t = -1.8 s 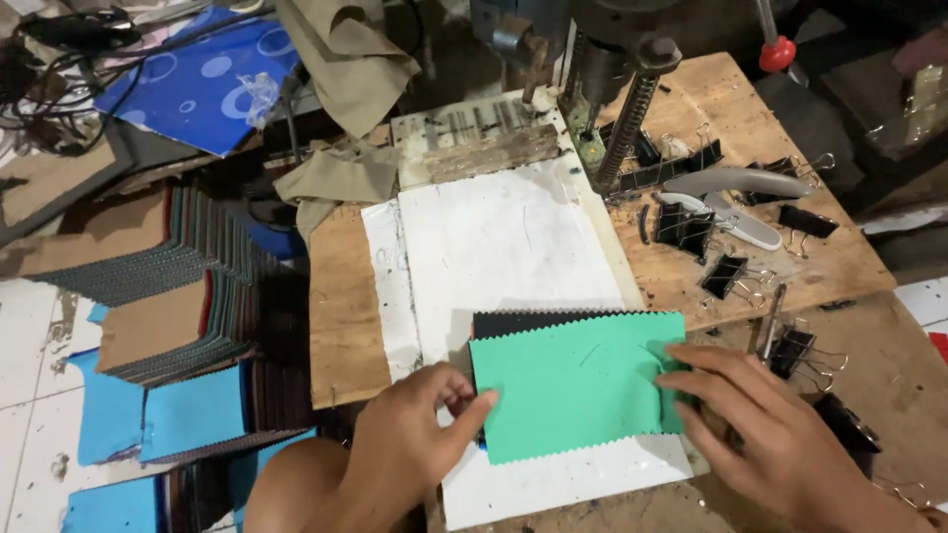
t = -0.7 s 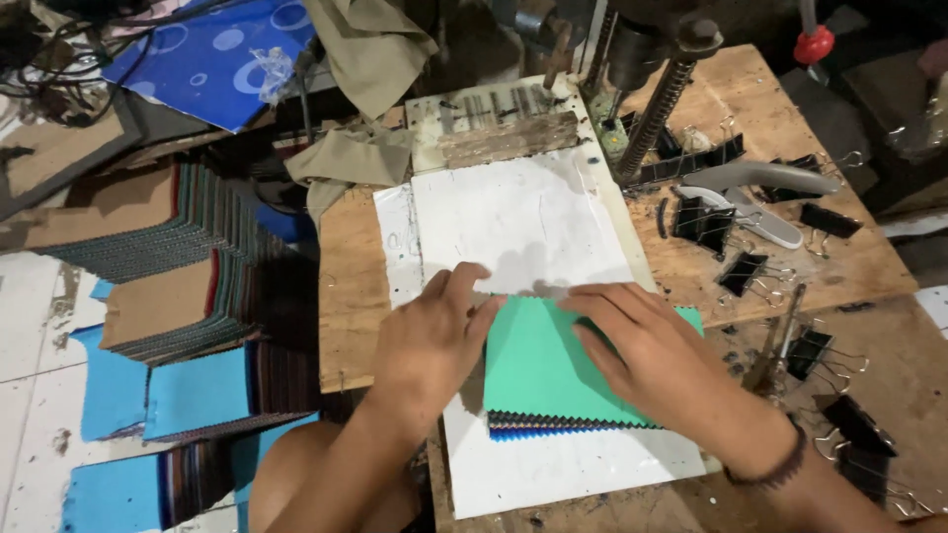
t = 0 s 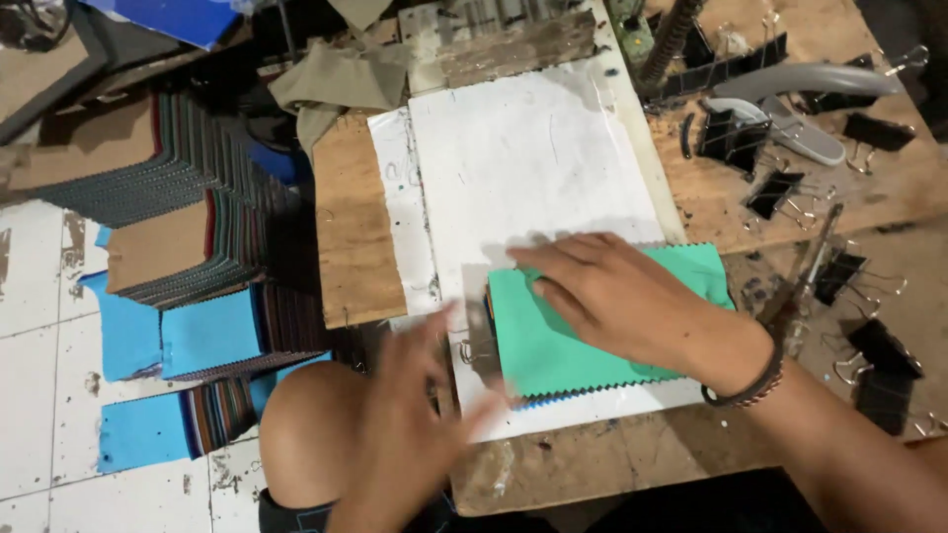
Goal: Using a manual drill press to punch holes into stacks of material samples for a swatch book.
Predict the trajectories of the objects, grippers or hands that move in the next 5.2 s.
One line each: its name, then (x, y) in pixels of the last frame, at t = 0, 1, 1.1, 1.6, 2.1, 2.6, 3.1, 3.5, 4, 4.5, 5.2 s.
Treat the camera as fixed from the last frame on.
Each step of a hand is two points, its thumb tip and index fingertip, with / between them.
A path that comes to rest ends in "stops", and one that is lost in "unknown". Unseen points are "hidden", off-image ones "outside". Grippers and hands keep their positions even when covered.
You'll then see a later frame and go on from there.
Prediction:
green-topped swatch stack: (604, 323) (639, 349) (638, 350) (627, 327) (608, 326) (604, 326) (609, 319) (619, 327) (626, 338) (627, 315) (582, 256)
left hand: (505, 390)/(454, 306) (609, 353)/(550, 319) (612, 355)/(553, 310) (595, 334)/(546, 265) (518, 420)/(528, 391) (520, 406)/(529, 388) (538, 417)/(528, 383) (600, 348)/(523, 288) (643, 366)/(560, 286) (581, 358)/(557, 309) (528, 341)/(514, 292)
right hand: (542, 293)/(510, 251) (730, 339)/(718, 282) (728, 340)/(716, 279) (723, 334)/(706, 276) (712, 426)/(694, 364) (730, 387)/(739, 338) (720, 388)/(725, 341) (724, 383)/(731, 346) (728, 382)/(732, 348) (724, 376)/(723, 344) (697, 297)/(693, 262)

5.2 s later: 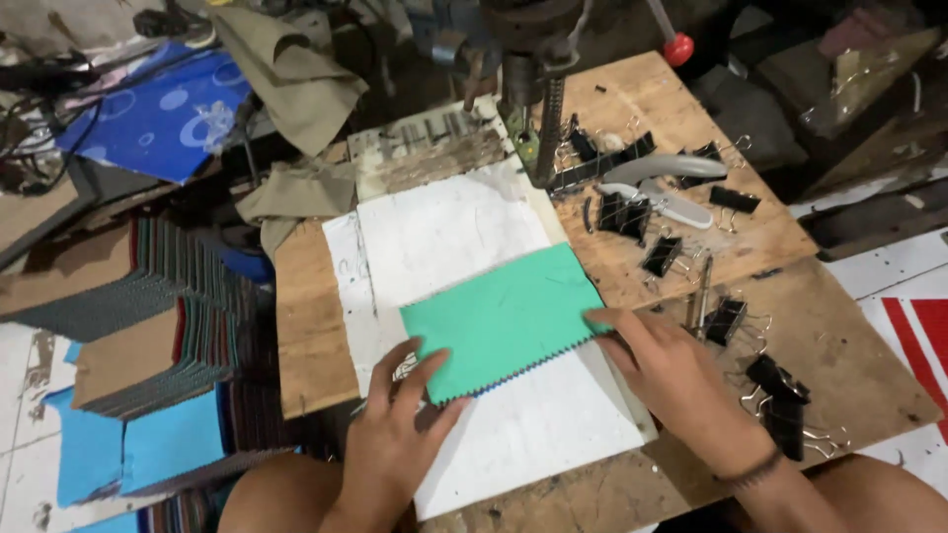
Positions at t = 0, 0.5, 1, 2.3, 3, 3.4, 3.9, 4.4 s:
green-topped swatch stack: (501, 323) (473, 238) (476, 195) (469, 192) (470, 194) stops
drill press lever with red knob: (665, 24) (665, 24) (665, 24) (665, 24) (665, 24) (670, 4) outside outside
left hand: (462, 403)/(443, 359) (432, 304)/(415, 260) (429, 257)/(409, 208) (520, 226)/(490, 171) (538, 222)/(504, 157) (540, 221)/(508, 160) stops
right hand: (603, 348)/(593, 318) (560, 257)/(560, 227) (556, 216)/(568, 185) (552, 212)/(557, 189) unknown

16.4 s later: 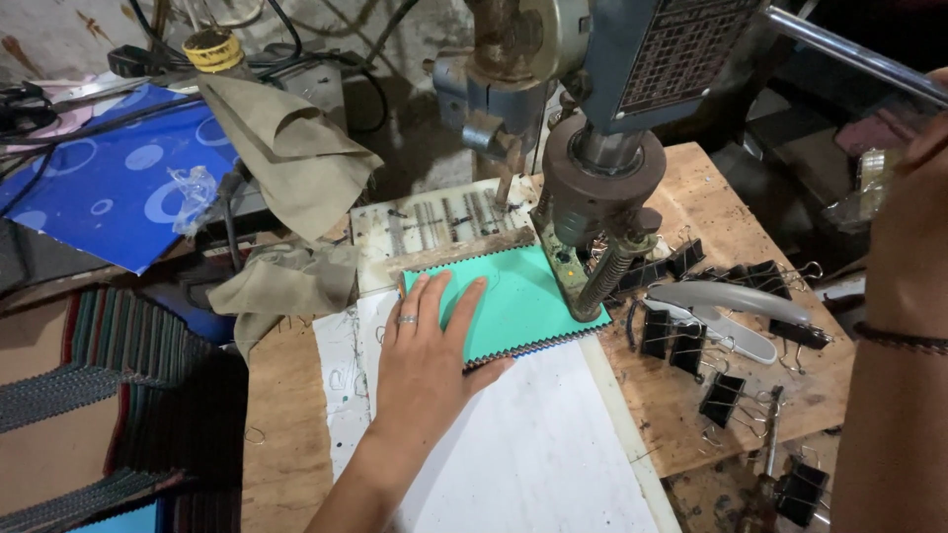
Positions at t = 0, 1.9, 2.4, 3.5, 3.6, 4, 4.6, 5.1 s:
drill press lever with red knob: (862, 56) (839, 67) (821, 76) (798, 88) (797, 86) (791, 89) (780, 86) (780, 89)
metal screwdriver-like tool: (772, 441) (772, 441) (772, 441) (772, 441) (772, 441) (772, 441) (772, 441) (724, 429)
left hand: (512, 358)/(478, 284) (511, 360)/(478, 287) (512, 371)/(481, 282) (512, 360)/(498, 294) (512, 359)/(498, 293) (515, 364)/(497, 293) (734, 451)/(697, 455) (716, 514)/(677, 467)
right hand: outside/(922, 90) (871, 89)/(902, 112) (936, 60)/(845, 151) (899, 86)/(808, 159) (892, 87)/(804, 160) (883, 93)/(789, 158) (875, 99)/(783, 163) (862, 94)/(781, 180)

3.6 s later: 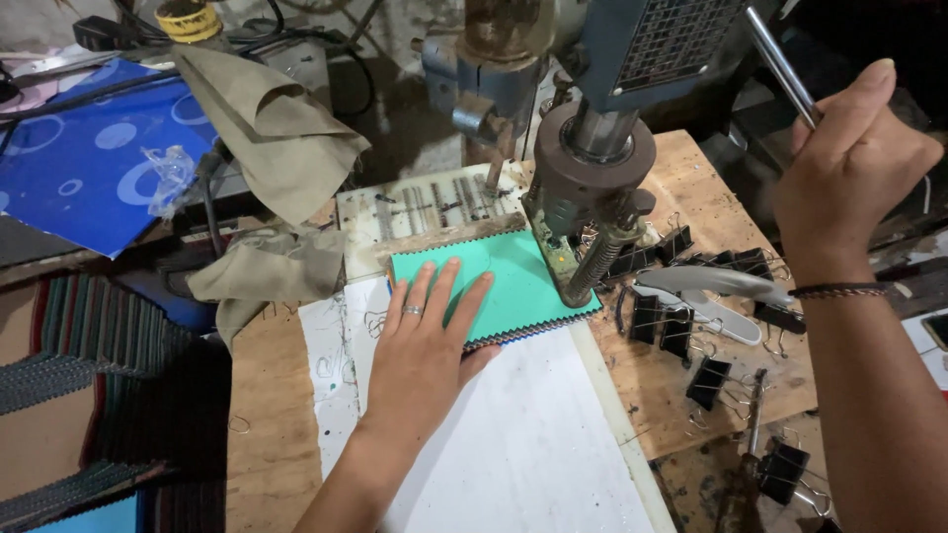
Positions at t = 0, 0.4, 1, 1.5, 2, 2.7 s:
metal screwdriver-like tool: (754, 420) (754, 420) (754, 420) (708, 410) (483, 272) (484, 277)
left hand: (501, 344)/(487, 278) (504, 349)/(486, 278) (717, 431)/(681, 435) (700, 491)/(662, 447) (460, 296)/(427, 298) (454, 295)/(428, 303)
right hand: (877, 72)/(789, 146) (868, 78)/(775, 144) (861, 84)/(769, 148) (848, 79)/(767, 165) (854, 76)/(768, 141) (849, 81)/(767, 148)

